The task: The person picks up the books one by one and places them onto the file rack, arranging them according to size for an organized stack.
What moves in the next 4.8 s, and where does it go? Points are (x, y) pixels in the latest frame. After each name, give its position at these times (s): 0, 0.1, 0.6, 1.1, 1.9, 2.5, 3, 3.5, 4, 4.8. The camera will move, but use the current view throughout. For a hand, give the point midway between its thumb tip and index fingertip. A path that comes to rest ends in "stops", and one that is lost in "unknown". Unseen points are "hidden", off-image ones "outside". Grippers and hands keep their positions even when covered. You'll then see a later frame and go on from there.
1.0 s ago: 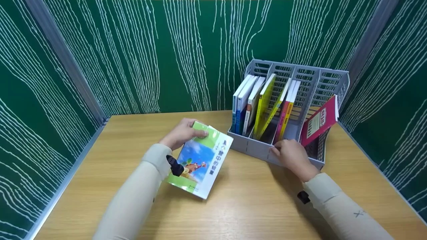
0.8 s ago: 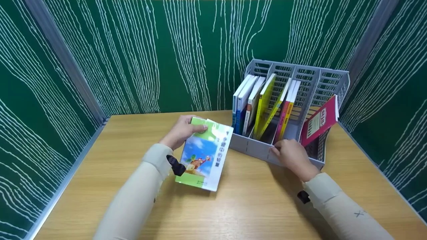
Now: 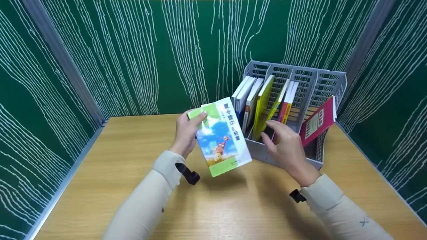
green and white book with cartoon cover: (220, 137) (223, 136) (231, 132) (238, 128) (259, 129) (288, 95) (330, 87) (333, 90) (320, 102) (313, 106)
left hand: (212, 110) (214, 110) (218, 112) (221, 114) (235, 116) (239, 115) (250, 125) (254, 134) (255, 139) (255, 140)
right hand: (271, 127) (267, 129) (244, 143) (240, 146) (261, 130) (308, 106) (340, 96) (340, 98) (327, 106) (319, 111)

